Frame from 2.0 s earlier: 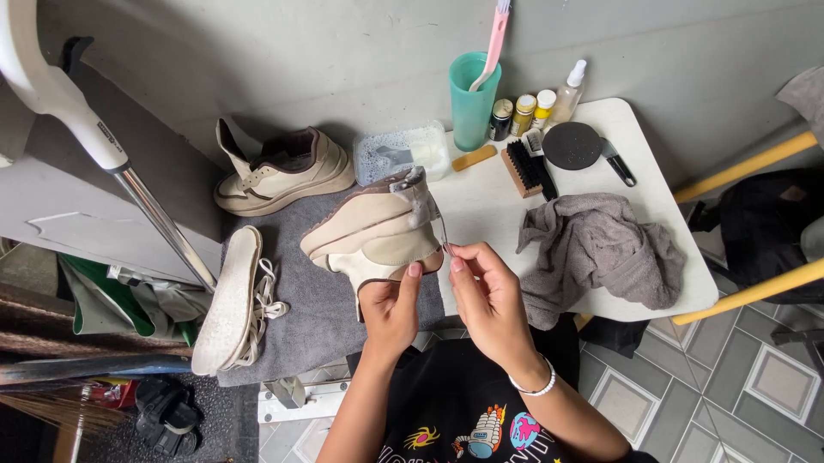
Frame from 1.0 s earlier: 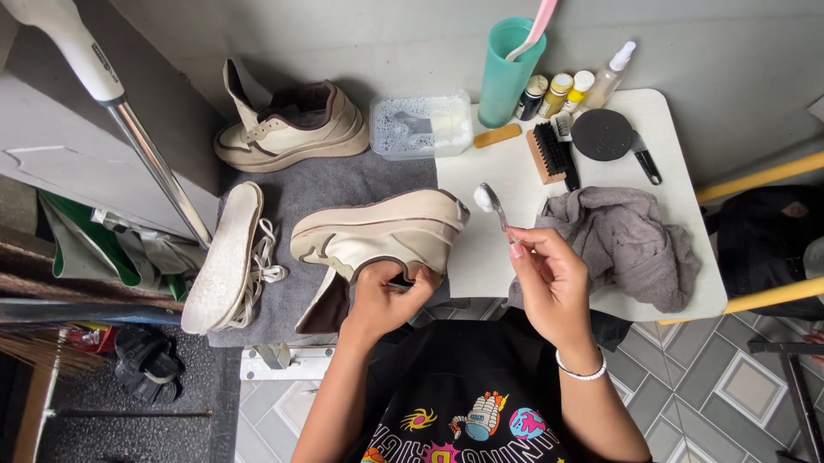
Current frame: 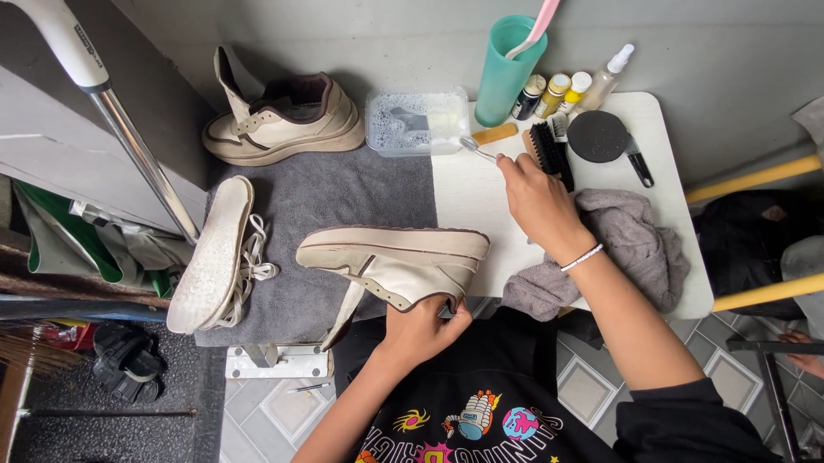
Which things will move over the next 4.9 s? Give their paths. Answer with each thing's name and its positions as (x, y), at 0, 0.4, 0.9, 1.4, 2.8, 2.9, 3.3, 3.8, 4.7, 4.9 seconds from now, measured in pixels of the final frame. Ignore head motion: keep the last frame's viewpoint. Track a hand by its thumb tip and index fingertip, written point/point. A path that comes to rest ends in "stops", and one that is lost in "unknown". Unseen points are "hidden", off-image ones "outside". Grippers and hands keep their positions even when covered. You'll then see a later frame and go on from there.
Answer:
beige sneaker with brown lining: (397, 261) (394, 262) (389, 241) (368, 219) (360, 230) (360, 230) (363, 231) (362, 230) (357, 210) (356, 209)
clear toothbrush with grey head: (488, 156) (495, 143) (488, 144) (478, 174) (444, 289) (436, 285) (433, 286) (434, 284) (429, 272) (431, 267)
left hand: (457, 299)/(442, 319) (468, 270)/(455, 278) (435, 281)/(409, 319) (404, 263)/(378, 299) (393, 269)/(383, 306) (393, 269)/(384, 304) (393, 270)/(384, 306) (389, 270)/(391, 303) (370, 239)/(359, 280) (370, 238)/(357, 279)
right hand: (511, 176)/(500, 164) (514, 159)/(505, 151) (510, 159)/(497, 157) (504, 183)/(488, 175) (462, 311)/(462, 313) (453, 306)/(448, 297) (455, 310)/(448, 297) (459, 308)/(449, 298) (453, 273)/(440, 274) (455, 269)/(444, 272)

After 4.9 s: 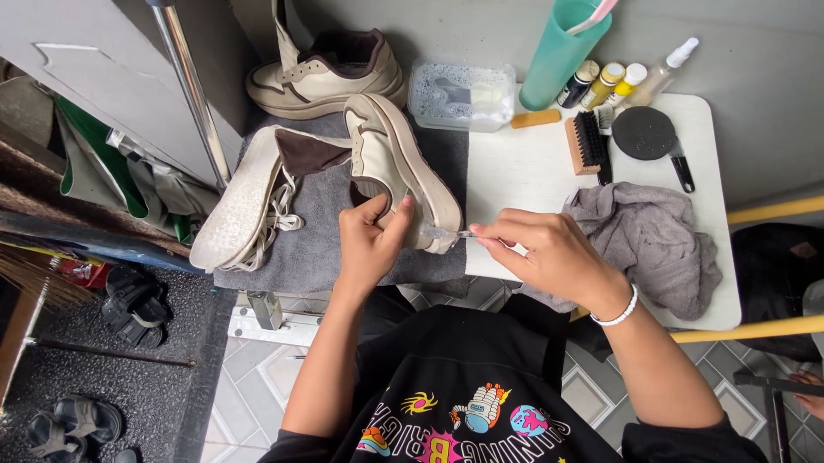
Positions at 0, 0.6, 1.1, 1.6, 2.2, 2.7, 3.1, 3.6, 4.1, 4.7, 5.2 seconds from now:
clear toothbrush with grey head: (463, 234) (461, 244) (468, 231) (472, 239) (478, 241) (477, 241) (475, 250) (483, 232) (478, 237) (475, 225) (468, 233)
left hand: (404, 200)/(386, 239) (408, 195)/(391, 233) (408, 192)/(391, 230) (409, 194)/(393, 233) (403, 200)/(385, 239) (397, 200)/(387, 236) (393, 198)/(384, 234) (391, 203)/(384, 237) (386, 211)/(383, 240) (391, 209)/(382, 243) (400, 208)/(387, 243)
right hand: (488, 239)/(476, 241) (483, 247)/(474, 252) (495, 235)/(487, 240) (498, 242)/(495, 254) (499, 247)/(503, 259) (502, 240)/(500, 253) (496, 249)/(497, 261) (501, 236)/(508, 250) (495, 238)/(506, 249) (496, 228)/(501, 235) (491, 234)/(492, 246)

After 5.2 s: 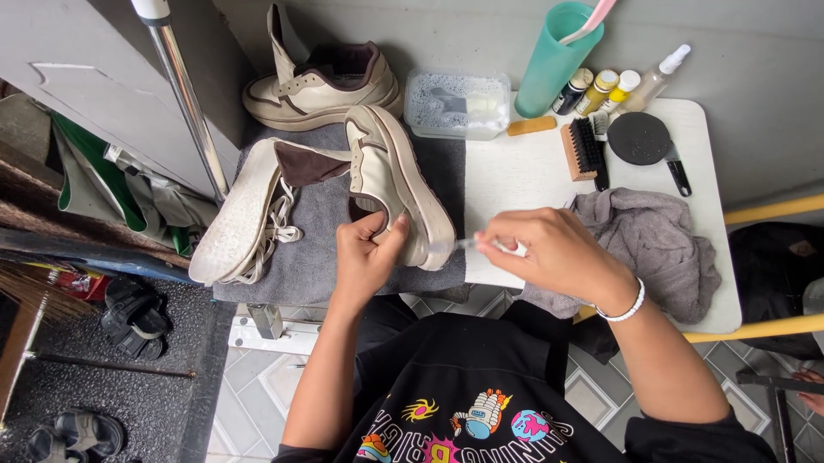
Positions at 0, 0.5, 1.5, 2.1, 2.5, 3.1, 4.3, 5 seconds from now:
beige sneaker with brown lining: (393, 183) (393, 186) (397, 187) (393, 179) (411, 177) (411, 179) (408, 164) (422, 170)
clear toothbrush with grey head: (466, 242) (462, 219) (471, 258) (468, 249) (482, 242) (469, 249) (479, 226) (483, 229)
left hand: (398, 218)/(385, 253) (403, 222)/(389, 257) (405, 223)/(389, 260) (393, 193)/(383, 235) (397, 178)/(395, 225) (396, 181)/(377, 228) (428, 202)/(409, 247) (416, 180)/(396, 229)
right hand: (489, 243)/(491, 255) (488, 223)/(496, 228) (493, 265)/(503, 279) (491, 255)/(494, 269) (503, 259)/(493, 253) (487, 276)/(482, 263) (490, 260)/(485, 250) (492, 262)/(490, 251)

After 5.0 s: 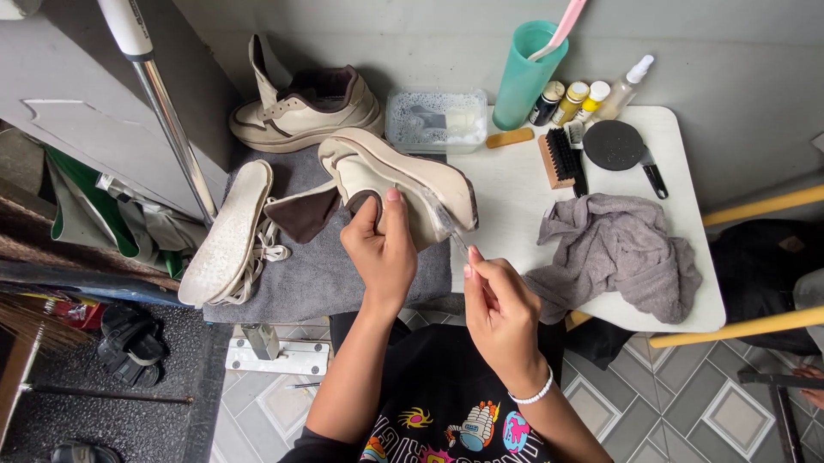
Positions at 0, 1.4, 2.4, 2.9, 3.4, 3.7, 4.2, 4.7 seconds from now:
beige sneaker with brown lining: (397, 184) (400, 182) (405, 175) (386, 169) (420, 191) (417, 187) stops
clear toothbrush with grey head: (460, 238) (460, 241) (471, 240) (470, 243) (475, 231) (475, 241) (462, 227) (453, 211)
left hand: (391, 193)/(375, 241) (383, 172)/(379, 207) (415, 190)/(385, 232) (418, 199)/(390, 241) (425, 202)/(397, 244) (405, 171)/(391, 176) (388, 154)/(395, 167) (389, 162)/(398, 169)
right hand: (470, 270)/(467, 258) (472, 271)/(471, 258) (486, 276)/(483, 258) (485, 280)/(483, 263) (486, 263)/(484, 251) (486, 274)/(487, 260) (473, 247)/(469, 239) (463, 234)/(460, 225)

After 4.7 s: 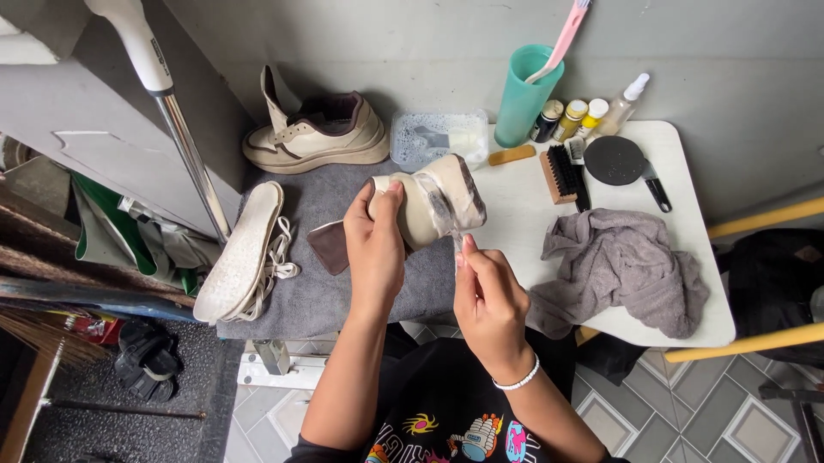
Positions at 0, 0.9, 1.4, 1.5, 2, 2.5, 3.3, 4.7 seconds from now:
beige sneaker with brown lining: (422, 203) (429, 211) (422, 204) (418, 205) (424, 206) (426, 206) (396, 190) (409, 205)
clear toothbrush with grey head: (455, 230) (471, 241) (470, 255) (470, 263) (471, 263) (482, 247) (473, 258) (468, 261)
left hand: (393, 185)/(401, 190) (403, 195)/(406, 219) (404, 194)/(392, 230) (400, 194)/(393, 224) (402, 195)/(397, 224) (426, 214)/(398, 255) (414, 217)/(389, 257) (398, 204)/(383, 249)
right hand: (464, 252)/(461, 244) (481, 270)/(481, 259) (483, 286)/(484, 271) (481, 291)/(483, 277) (480, 287)/(483, 276) (492, 281)/(493, 265) (487, 295)/(485, 280) (482, 295)/(479, 283)

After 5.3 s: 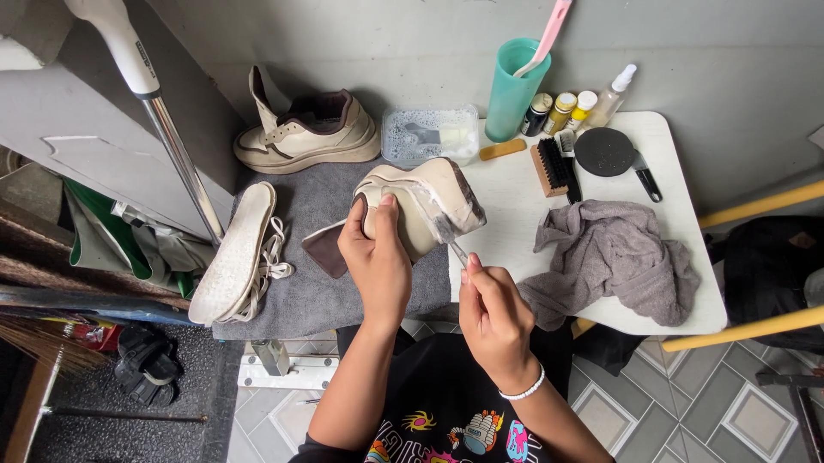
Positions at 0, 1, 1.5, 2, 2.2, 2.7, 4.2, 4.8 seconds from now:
beige sneaker with brown lining: (415, 203) (404, 164) (393, 159) (416, 192) (417, 193) (404, 193) (415, 199) (418, 205)
clear toothbrush with grey head: (457, 251) (471, 260) (435, 315) (455, 207) (458, 229) (443, 239) (472, 237) (479, 240)
left hand: (384, 198)/(382, 228) (356, 167)/(364, 163) (343, 169)/(360, 160) (393, 189)/(397, 187) (380, 190)/(383, 186) (366, 186)/(374, 181) (387, 179)/(399, 184) (382, 185)/(396, 191)
right hand: (468, 274)/(471, 261) (462, 292)/(454, 276) (435, 337)/(436, 326) (477, 228)/(471, 231) (478, 248)/(470, 248) (460, 258)/(454, 257) (510, 243)/(520, 258) (516, 251)/(525, 260)

